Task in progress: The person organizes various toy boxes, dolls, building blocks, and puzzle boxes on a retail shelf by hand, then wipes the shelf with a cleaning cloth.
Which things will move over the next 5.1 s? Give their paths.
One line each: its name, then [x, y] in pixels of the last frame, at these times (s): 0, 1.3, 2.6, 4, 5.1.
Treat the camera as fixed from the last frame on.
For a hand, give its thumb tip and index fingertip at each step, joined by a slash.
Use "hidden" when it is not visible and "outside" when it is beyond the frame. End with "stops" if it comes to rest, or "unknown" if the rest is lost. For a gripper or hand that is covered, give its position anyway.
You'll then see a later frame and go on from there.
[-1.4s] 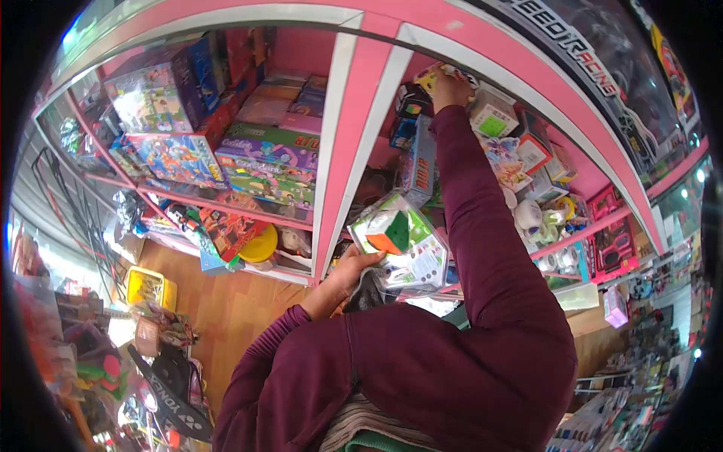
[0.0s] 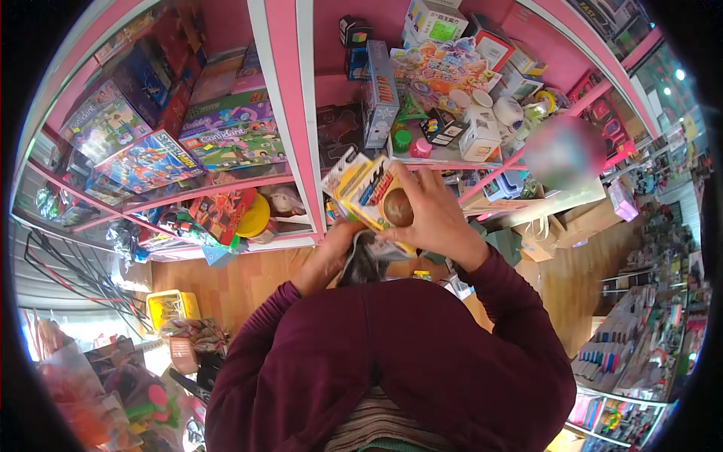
yellow toy ball box: [373, 193] [329, 257] [375, 313] [386, 298] [386, 298]
long blue-grey toy box: [378, 93] [352, 114] [415, 301] hidden [401, 297]
grey cleaning cloth: [364, 260] [327, 307] [353, 329] [421, 294] [431, 324]
left hand: [367, 222]/[375, 222] [315, 272]/[317, 257] [361, 311]/[360, 309] [415, 284]/[414, 267] [369, 71]/[339, 58]
right hand: [386, 235]/[401, 162] [356, 124]/[373, 105] [411, 321]/[424, 312] [425, 286]/[424, 283] [434, 313]/[432, 316]

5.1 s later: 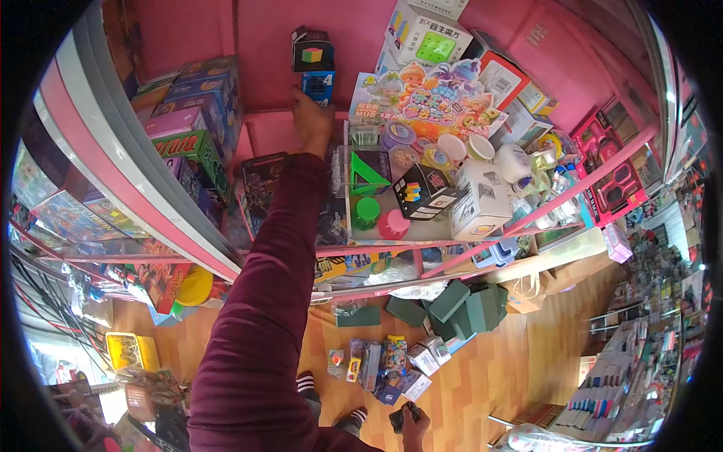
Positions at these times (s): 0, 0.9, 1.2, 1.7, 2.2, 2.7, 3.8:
grey cleaning cloth: [402, 418] [417, 423] [432, 419] [471, 435] outside [348, 421] [357, 413]
black puzzle cube box: [312, 52] [268, 75] [273, 102] [421, 433] [392, 442] [341, 404] [348, 395]
blue puzzle cube box: [316, 87] [281, 124] [298, 172] [395, 405] hidden hidden hidden
left hand: [334, 108]/[296, 88] [301, 149]/[259, 128] [331, 209]/[274, 186] [409, 410]/[378, 403] [369, 421]/[366, 410] [331, 402]/[328, 387] [332, 388]/[332, 381]
right hand: [407, 407]/[404, 409] [420, 414]/[420, 416] [435, 412]/[436, 411] [494, 420]/[478, 397] [403, 436]/[395, 416] [346, 412]/[348, 395] [354, 409]/[360, 398]

